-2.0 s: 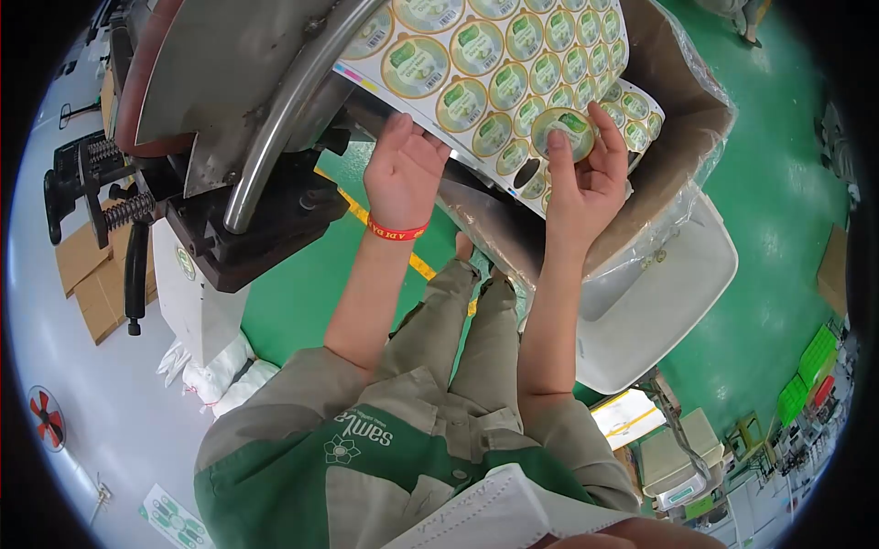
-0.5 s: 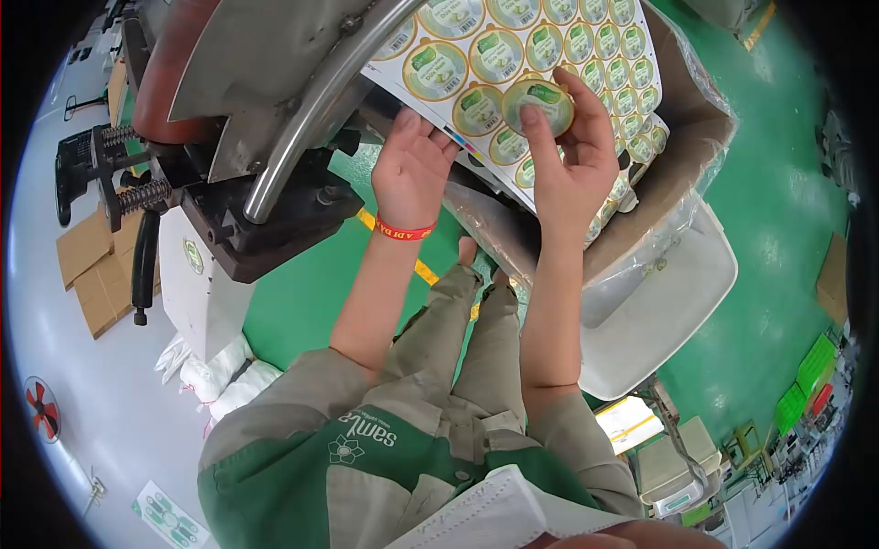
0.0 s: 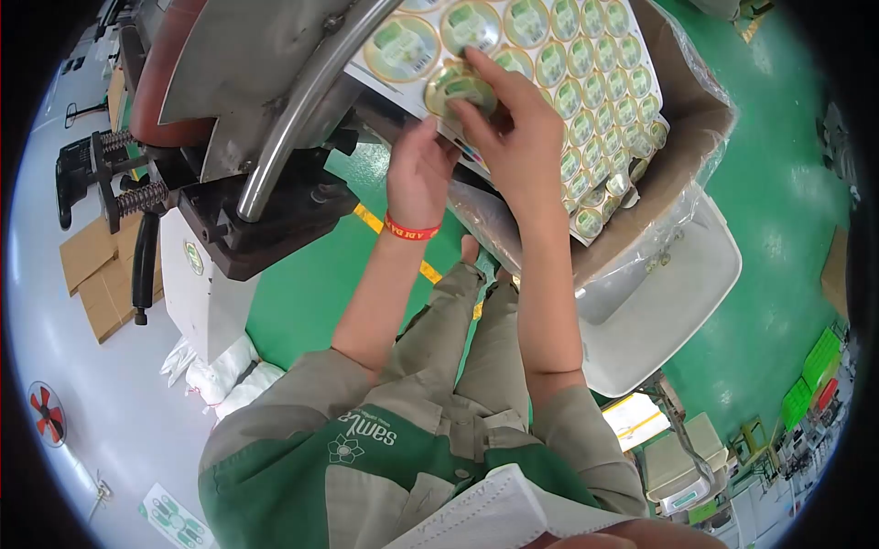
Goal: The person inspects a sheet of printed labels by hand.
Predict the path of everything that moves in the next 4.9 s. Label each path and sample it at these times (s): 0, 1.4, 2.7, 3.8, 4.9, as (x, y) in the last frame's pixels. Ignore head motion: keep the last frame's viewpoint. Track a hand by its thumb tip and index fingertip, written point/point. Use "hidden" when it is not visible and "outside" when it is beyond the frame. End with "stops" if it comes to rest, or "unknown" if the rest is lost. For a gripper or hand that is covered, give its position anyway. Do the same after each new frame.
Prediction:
long white sheet of round green labels: (536, 66) (501, 80) (501, 47) (512, 42) (498, 51)
bunch of round green foil labels: (460, 93) (703, 279) hidden hidden hidden
bunch of round green foil labels: hidden hidden (476, 87) (439, 80) (518, 96)
left hand: (419, 115)/(444, 88) (444, 128)/(454, 107) (420, 91)/(438, 65) (402, 91)/(423, 61) (398, 103)/(423, 83)
right hand: (464, 112)/(475, 60) (683, 280)/(672, 270) (468, 96)/(485, 71) (445, 94)/(456, 45) (516, 102)/(533, 74)

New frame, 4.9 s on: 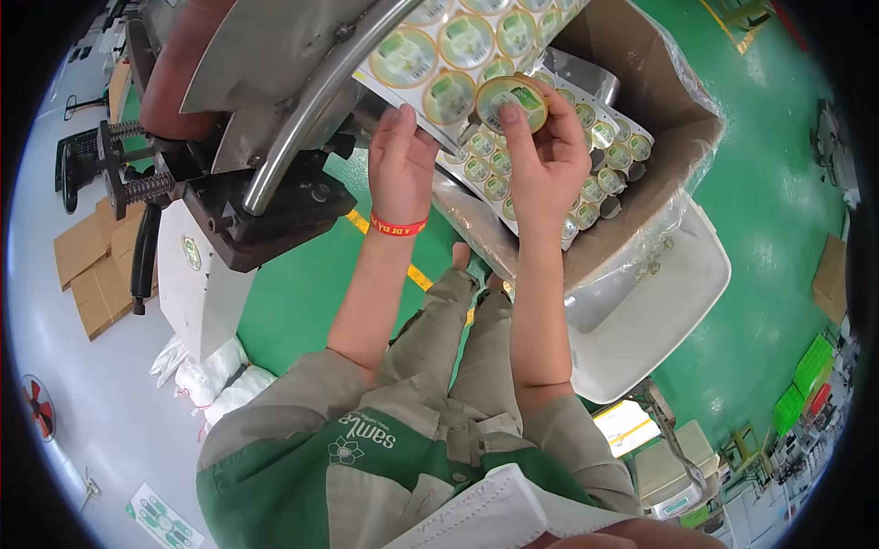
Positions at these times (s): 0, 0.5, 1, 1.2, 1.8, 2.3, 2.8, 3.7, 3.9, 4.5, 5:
long white sheet of round green labels: (494, 62) (485, 60) (488, 57) (503, 58) (496, 63) (491, 67) (504, 83) (510, 60) (506, 61) (507, 69) (517, 64)
bunch of round green foil labels: (511, 104) (512, 105) (499, 101) (435, 88) (506, 101) (528, 113) (667, 260) hidden hidden hidden hidden
round green foil label: hidden hidden hidden hidden hidden hidden hidden (466, 110) (475, 119) (682, 271) hidden
right hand: (509, 109)/(526, 84) (508, 107)/(525, 86) (493, 106)/(514, 75) (438, 99)/(448, 51) (503, 103)/(516, 88) (524, 116)/(537, 102) (637, 229)/(664, 240) (447, 117)/(477, 67) (451, 121)/(480, 91) (684, 252)/(675, 222) (451, 111)/(488, 61)

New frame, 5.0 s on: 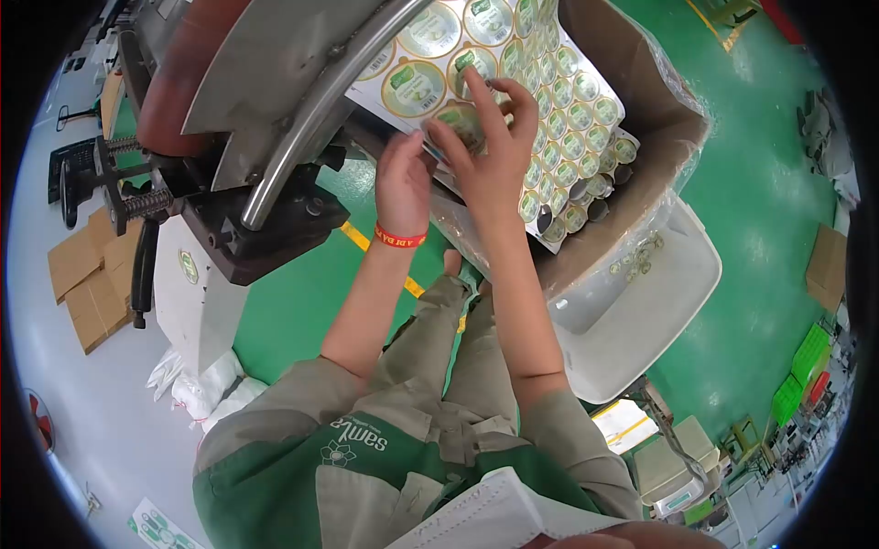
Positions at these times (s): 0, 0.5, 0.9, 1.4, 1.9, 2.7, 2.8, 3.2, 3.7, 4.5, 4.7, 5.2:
long white sheet of round green labels: (501, 75) (502, 96) (499, 87) (486, 92) (473, 103) (475, 105) (482, 101) (484, 59) (484, 98) (499, 57) (486, 81) (515, 70)
round green foil label: (459, 128) (657, 227) hidden hidden hidden hidden hidden hidden hidden hidden hidden hidden
round green foil label: hidden hidden hidden hidden hidden hidden hidden (426, 105) (667, 206) hidden hidden hidden
round green foil label: hidden hidden hidden hidden hidden hidden hidden hidden hidden (414, 104) (527, 97) (454, 92)
left hand: (406, 132)/(426, 115) (419, 131)/(423, 126) (428, 124)/(437, 136) (434, 144)/(440, 114) (402, 131)/(401, 128) (394, 120)/(394, 98) (395, 121)/(398, 105) (375, 110)/(404, 93) (365, 121)/(393, 92) (381, 112)/(403, 91) (386, 118)/(407, 92) (371, 113)/(395, 92)
right hand: (438, 124)/(473, 76) (653, 225)/(644, 204) (471, 143)/(493, 117) (468, 148)/(481, 129) (615, 211)/(656, 224) (600, 215)/(646, 217) (597, 198)/(642, 203) (421, 106)/(437, 74) (672, 214)/(661, 193) (433, 107)/(444, 72) (525, 106)/(533, 99) (460, 97)/(470, 64)

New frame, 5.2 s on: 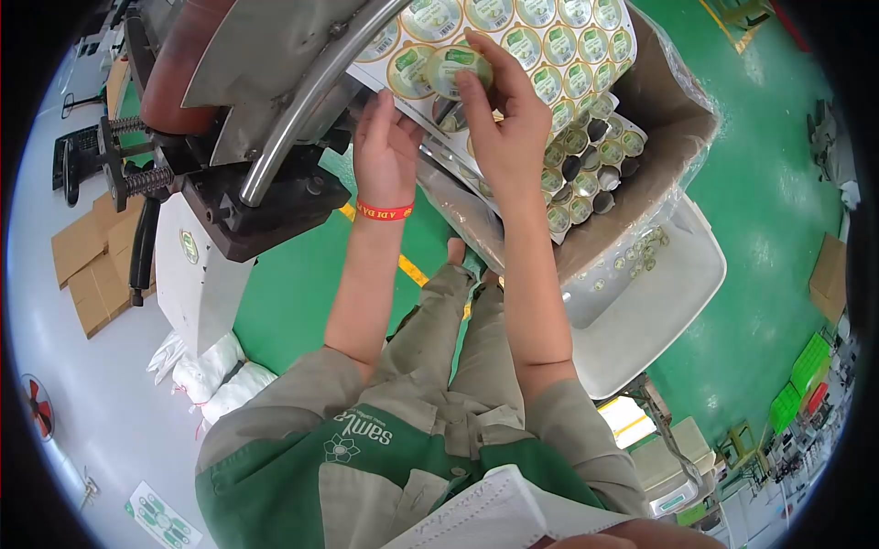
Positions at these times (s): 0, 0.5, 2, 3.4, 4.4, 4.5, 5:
long white sheet of round green labels: (522, 55) (499, 75) (517, 81) (485, 80) (494, 87) stops
round green foil label: (459, 73) (668, 196) hidden hidden hidden hidden hidden
left hand: (375, 94)/(400, 74) (369, 91)/(396, 67) (403, 112)/(415, 90) (385, 100)/(401, 71) (407, 107)/(417, 84) stops
right hand: (465, 78)/(475, 46) (674, 209)/(677, 195) (608, 223)/(651, 215) (550, 138)/(548, 120) (613, 216)/(653, 212) stops

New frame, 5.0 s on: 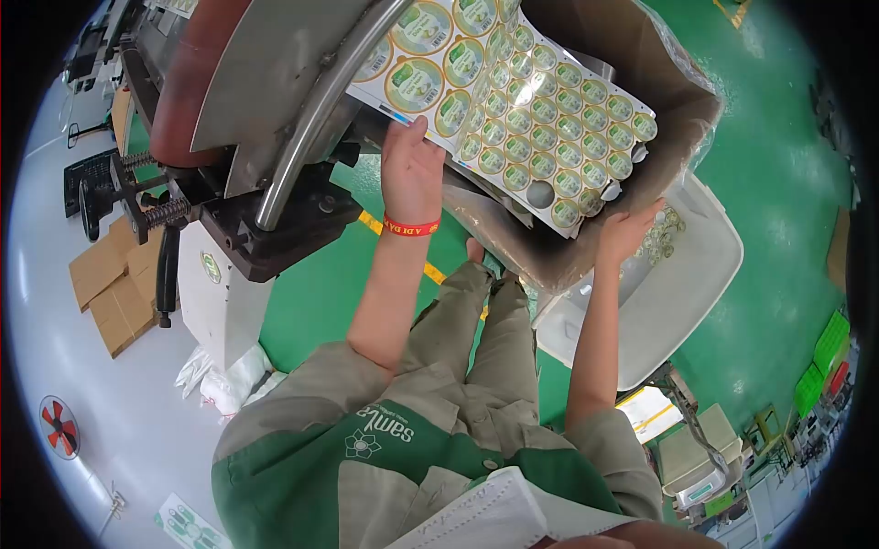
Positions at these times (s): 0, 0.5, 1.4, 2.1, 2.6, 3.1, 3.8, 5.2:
long white sheet of round green labels: (494, 89) (483, 93) (494, 72) (490, 83) (499, 90) (492, 86) (494, 68) (501, 66)
round green foil label: hidden hidden (476, 105) (704, 215) hidden hidden hidden hidden
left hand: (415, 121)/(418, 102) (408, 121)/(415, 108) (400, 124)/(410, 92) (381, 122)/(396, 86) (402, 132)/(415, 101) (417, 137)/(427, 108) (407, 131)/(427, 106) (432, 132)/(435, 141)
right hand: (629, 213)/(664, 200) (628, 213)/(663, 201) (473, 110)/(486, 97) (699, 217)/(690, 199) (655, 186)/(661, 167) (641, 180)/(646, 168) (464, 138)/(484, 92) (465, 136)/(474, 100)

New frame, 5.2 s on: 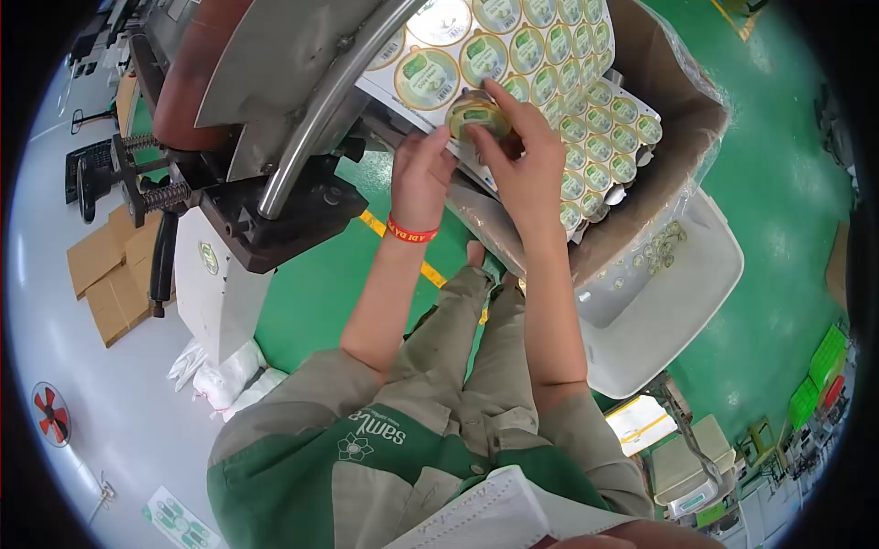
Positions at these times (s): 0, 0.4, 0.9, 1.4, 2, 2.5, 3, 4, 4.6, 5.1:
long white sheet of round green labels: (515, 62) (514, 80) (523, 92) (519, 91) (522, 81) (523, 79) (534, 72) (528, 71) (512, 75) (511, 67)
bunch of round green foil labels: (478, 122) (654, 173) hidden hidden hidden hidden hidden hidden hidden hidden
bunch of round green foil labels: hidden hidden hidden hidden hidden (527, 123) (490, 115) (464, 105) (479, 132) (471, 109)
left hand: (442, 126)/(445, 135) (442, 136)/(457, 117) (431, 136)/(438, 124) (428, 133)/(439, 108) (423, 135)/(433, 117) (447, 138)/(466, 113) (420, 126)/(435, 95) (405, 119)/(424, 83) (441, 135)/(451, 127) (398, 116)/(418, 82)
right hand: (476, 131)/(486, 95) (644, 182)/(652, 174) (660, 190)/(664, 171) (648, 174)/(658, 157) (539, 126)/(553, 104) (518, 136)/(531, 133) (497, 124)/(512, 94) (464, 108)/(478, 78) (484, 133)/(499, 108) (473, 111)/(488, 89)

